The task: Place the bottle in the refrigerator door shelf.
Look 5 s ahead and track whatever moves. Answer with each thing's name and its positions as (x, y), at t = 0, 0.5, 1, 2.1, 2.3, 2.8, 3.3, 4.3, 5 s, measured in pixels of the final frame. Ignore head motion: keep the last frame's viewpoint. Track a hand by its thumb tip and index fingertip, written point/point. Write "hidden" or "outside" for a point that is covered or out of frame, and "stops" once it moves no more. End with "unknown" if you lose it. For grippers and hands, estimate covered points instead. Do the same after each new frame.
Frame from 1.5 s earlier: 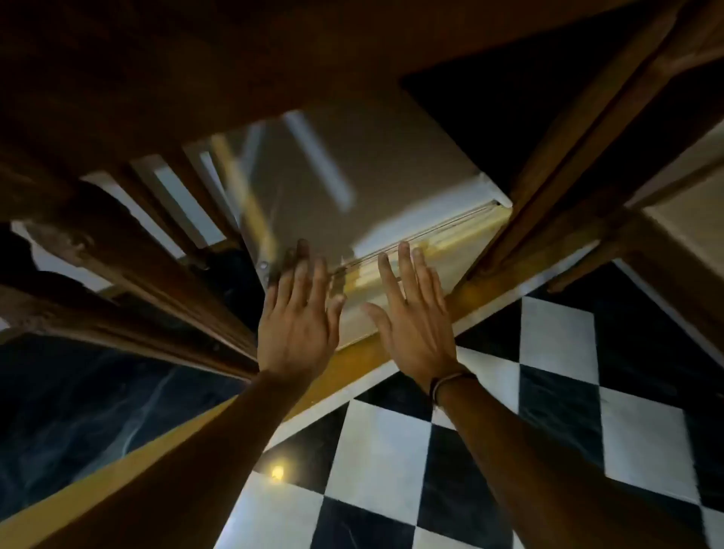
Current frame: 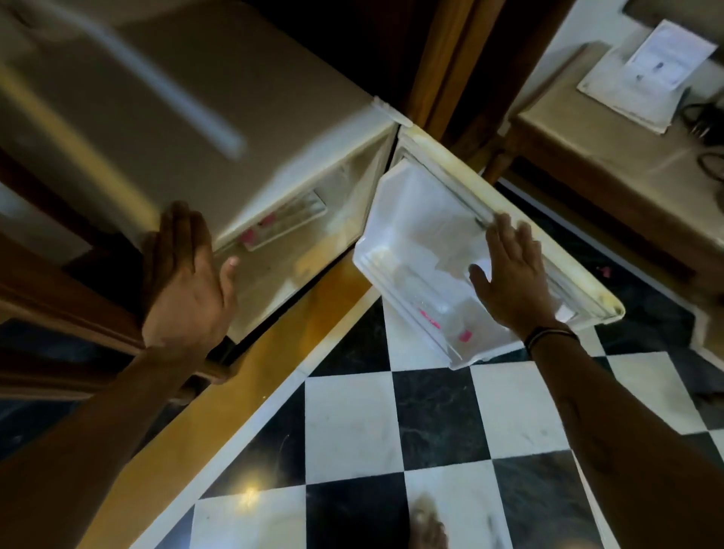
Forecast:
white mini fridge door: (475, 260) (417, 291) stops
clear water bottle with pink cap: (268, 220) (268, 220) (268, 220) (268, 220) (273, 224) (284, 233) (422, 287) (409, 275) (409, 275)
left hand: (233, 257)/(192, 216) (258, 255)/(215, 195) (270, 222)/(242, 171) (244, 236)/(219, 185) (241, 235)/(215, 183) (245, 235)/(217, 185) (251, 239)/(217, 191) (247, 237)/(217, 181) (246, 236)/(215, 182)

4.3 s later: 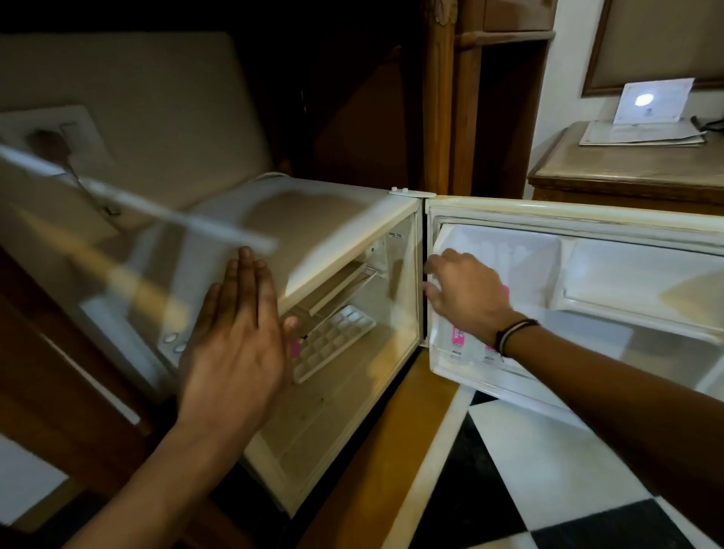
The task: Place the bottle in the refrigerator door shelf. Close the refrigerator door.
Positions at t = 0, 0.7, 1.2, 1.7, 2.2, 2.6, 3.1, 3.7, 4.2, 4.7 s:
white mini fridge door: (588, 311) (588, 311) (588, 311) (588, 311) (588, 311) (588, 311) (588, 311) (593, 310) (586, 341) (526, 379)
clear water bottle with pink cap: (294, 348) (289, 334) (298, 325) (404, 337) (537, 347) (534, 350) (534, 354) (545, 369) stops
left hand: (285, 312)/(250, 261) (284, 313)/(249, 263) (287, 314)/(251, 263) (288, 312)/(252, 269) (290, 323)/(253, 275) (290, 320)/(253, 272) (288, 317)/(253, 270) (294, 320)/(256, 272) (290, 324)/(252, 280) (287, 311)/(255, 271)
right hand: (425, 285)/(432, 273) (307, 335)/(308, 338) (307, 329)/(316, 322) (428, 298)/(417, 287) (510, 287)/(499, 277) (518, 300)/(508, 288) (511, 313)/(511, 299) (570, 247)/(589, 219) (544, 274)/(570, 249) (459, 315)/(478, 287)

